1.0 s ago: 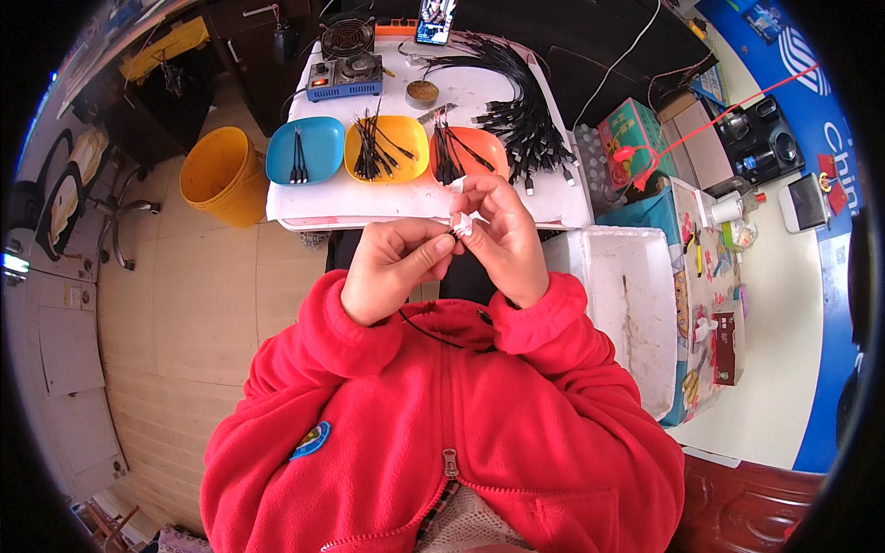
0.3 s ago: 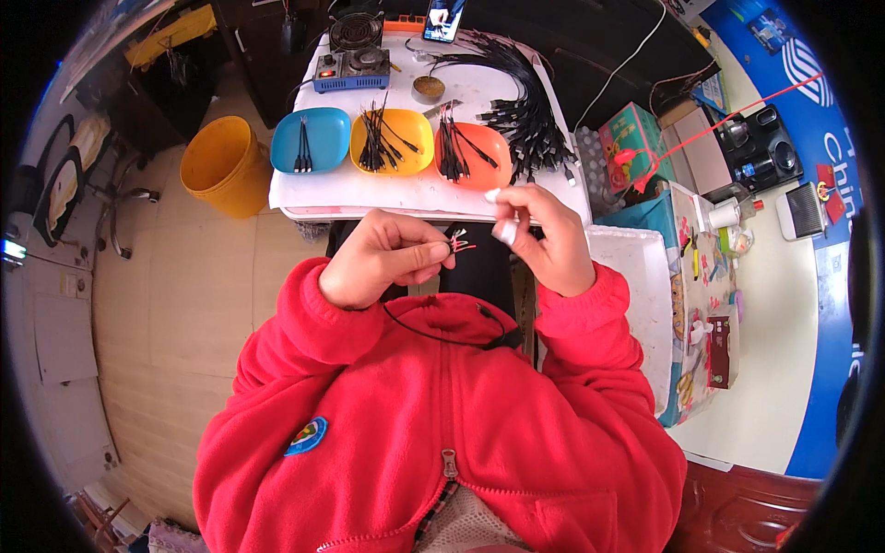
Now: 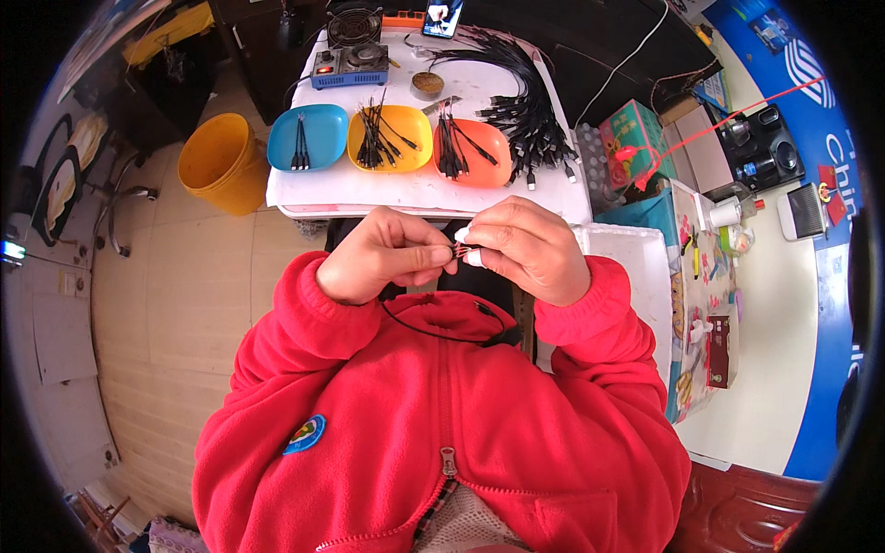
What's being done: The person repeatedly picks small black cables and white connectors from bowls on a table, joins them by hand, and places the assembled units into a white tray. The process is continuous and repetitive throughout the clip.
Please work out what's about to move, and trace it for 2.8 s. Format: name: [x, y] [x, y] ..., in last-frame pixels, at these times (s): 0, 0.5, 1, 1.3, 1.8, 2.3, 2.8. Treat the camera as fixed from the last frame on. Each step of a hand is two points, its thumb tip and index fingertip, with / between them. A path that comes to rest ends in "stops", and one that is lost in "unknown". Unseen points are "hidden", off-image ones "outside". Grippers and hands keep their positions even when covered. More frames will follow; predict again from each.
left hand: [443, 254]/[451, 267] [441, 257]/[445, 272] [448, 263]/[452, 272] [441, 261]/[458, 240] [447, 259]/[452, 250] [455, 258]/[459, 262] [450, 259]/[454, 251]
right hand: [481, 256]/[474, 234] [510, 241]/[509, 218] [483, 261]/[480, 248] [482, 242]/[474, 248] [482, 252]/[486, 238] [486, 261]/[488, 243] [488, 257]/[491, 237]

